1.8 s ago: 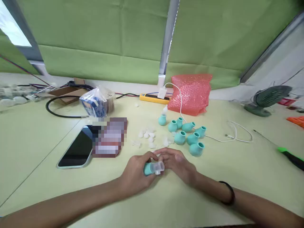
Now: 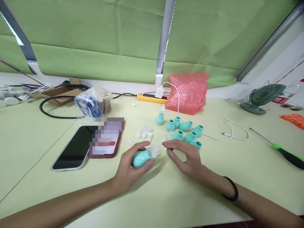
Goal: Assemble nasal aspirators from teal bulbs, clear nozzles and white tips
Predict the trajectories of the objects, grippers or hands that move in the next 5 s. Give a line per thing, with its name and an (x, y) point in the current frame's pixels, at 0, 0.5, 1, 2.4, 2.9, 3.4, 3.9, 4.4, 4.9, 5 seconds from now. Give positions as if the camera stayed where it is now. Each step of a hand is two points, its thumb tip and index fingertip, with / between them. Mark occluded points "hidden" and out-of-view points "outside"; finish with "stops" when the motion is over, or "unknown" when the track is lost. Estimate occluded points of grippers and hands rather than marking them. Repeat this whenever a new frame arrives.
teal bulb: (141, 158) (140, 160) (141, 163) (143, 173) (146, 165) (147, 113) (146, 117) stops
clear nozzle: (156, 151) (153, 153) (153, 158) (153, 167) (158, 159) (148, 106) (148, 108) stops
white tip: hidden hidden (164, 153) (160, 164) (165, 155) (148, 100) (148, 103) (147, 106) stops
left hand: (150, 160)/(149, 147) (151, 157)/(152, 152) (156, 164)/(157, 160) (155, 172)/(159, 164) (154, 173)/(156, 148) (153, 183)/(161, 181) (153, 178)/(160, 166) (144, 162)/(149, 164) (143, 161)/(151, 159) (143, 161)/(151, 159)
right hand: (170, 153)/(163, 148) (161, 157)/(158, 156) (169, 155)/(168, 152) (164, 172)/(167, 167) (168, 161)/(168, 156) (148, 100)/(148, 100) (148, 115)/(144, 109) (159, 147)/(152, 146) (157, 148)/(150, 149) (157, 148)/(150, 147)

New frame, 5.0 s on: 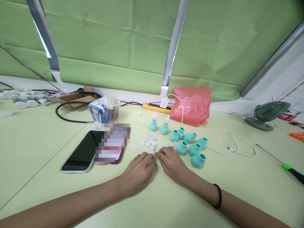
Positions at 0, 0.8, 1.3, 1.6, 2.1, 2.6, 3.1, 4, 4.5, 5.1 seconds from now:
clear nozzle: (137, 151) hidden hidden hidden hidden (159, 171) (158, 170) stops
left hand: (148, 169)/(155, 168) (136, 155)/(141, 157) (142, 156)/(136, 151) (127, 167)/(128, 164) (145, 177)/(151, 172) (157, 173)/(159, 170) stops
right hand: (161, 156)/(155, 156) (161, 157)/(154, 158) (160, 158)/(156, 159) (159, 171)/(152, 174) (160, 163)/(153, 166) (165, 165)/(161, 167) (164, 164)/(160, 165) (164, 169)/(158, 165) (163, 170)/(159, 168) (163, 170)/(158, 168)

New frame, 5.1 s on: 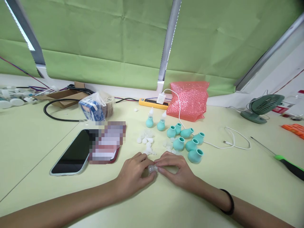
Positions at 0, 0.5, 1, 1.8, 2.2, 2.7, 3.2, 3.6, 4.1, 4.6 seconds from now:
right hand: (159, 169)/(154, 167) (159, 170)/(155, 169) (160, 172)/(155, 172) (160, 172)/(153, 170) (166, 171)/(158, 166) (165, 172)/(157, 167) stops

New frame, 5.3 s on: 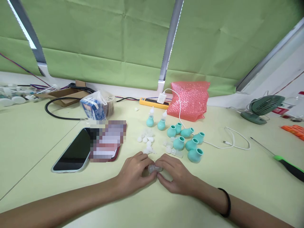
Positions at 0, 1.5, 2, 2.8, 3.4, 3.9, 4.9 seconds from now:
teal bulb: (179, 143) (179, 143) (157, 170) (147, 169) (147, 171) (148, 172) (149, 174)
clear nozzle: (154, 168) (155, 164) (155, 161) (165, 168) (162, 168) stops
left hand: (153, 170)/(152, 171) (153, 167)/(155, 163) (149, 164)/(155, 155) (149, 174)/(157, 169) (157, 174)/(152, 173) (156, 174)/(151, 175) (158, 176)/(152, 175)
right hand: (160, 174)/(154, 171) (181, 145)/(171, 146) (166, 170)/(164, 170) (169, 175)/(167, 165) (165, 173)/(161, 169) (163, 175)/(163, 176) (162, 172)/(156, 158)

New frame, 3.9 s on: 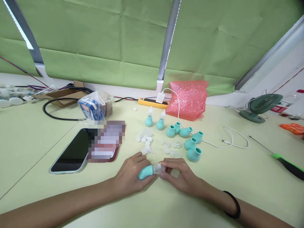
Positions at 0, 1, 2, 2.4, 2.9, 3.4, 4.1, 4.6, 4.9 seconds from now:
teal bulb: (146, 172) (146, 174) (146, 177) (144, 175) (144, 173) (143, 174) (140, 173) (140, 166) (139, 167)
clear nozzle: (159, 169) (159, 170) (156, 173) (156, 169) (156, 168) (155, 169) (152, 168) (152, 160) (151, 160)
white tip: (167, 150) (167, 150) (167, 150) (167, 150) (164, 152) (163, 167) (161, 167) (160, 158) (159, 157)
left hand: (154, 174)/(149, 175) (156, 176)/(150, 175) (154, 178)/(149, 176) (153, 175)/(151, 170) (153, 173)/(152, 168) (153, 174)/(153, 172) (151, 174)/(156, 165) (152, 167)/(155, 157) (151, 167)/(154, 157)
right hand: (161, 175)/(161, 176) (159, 172)/(154, 158) (158, 180)/(153, 170) (169, 156)/(165, 147) (167, 155)/(167, 156) (164, 172)/(160, 167) (162, 174)/(160, 170) unknown

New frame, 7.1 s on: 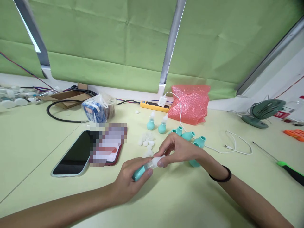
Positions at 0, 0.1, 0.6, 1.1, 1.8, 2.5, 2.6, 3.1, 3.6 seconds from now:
teal bulb: (139, 173) (140, 176) (141, 172) (167, 141) (163, 139) stops
clear nozzle: (149, 165) (149, 168) (148, 164) (175, 135) (167, 133) stops
white tip: (156, 161) (156, 166) (153, 160) (179, 128) (169, 128) stops
left hand: (150, 171)/(156, 162) (151, 174)/(157, 164) (151, 167)/(160, 158) (148, 167)/(154, 160) (149, 176)/(159, 168) (149, 177)/(157, 165) (148, 175)/(156, 164) (144, 171)/(153, 165) (149, 177)/(155, 174)
right hand: (160, 168)/(155, 164) (160, 169)/(156, 168) (155, 162)/(151, 159) (177, 122)/(182, 128) (169, 124)/(169, 127) (165, 135)/(162, 137) (163, 152)/(161, 154) (172, 150)/(170, 155) (181, 149)/(174, 150)

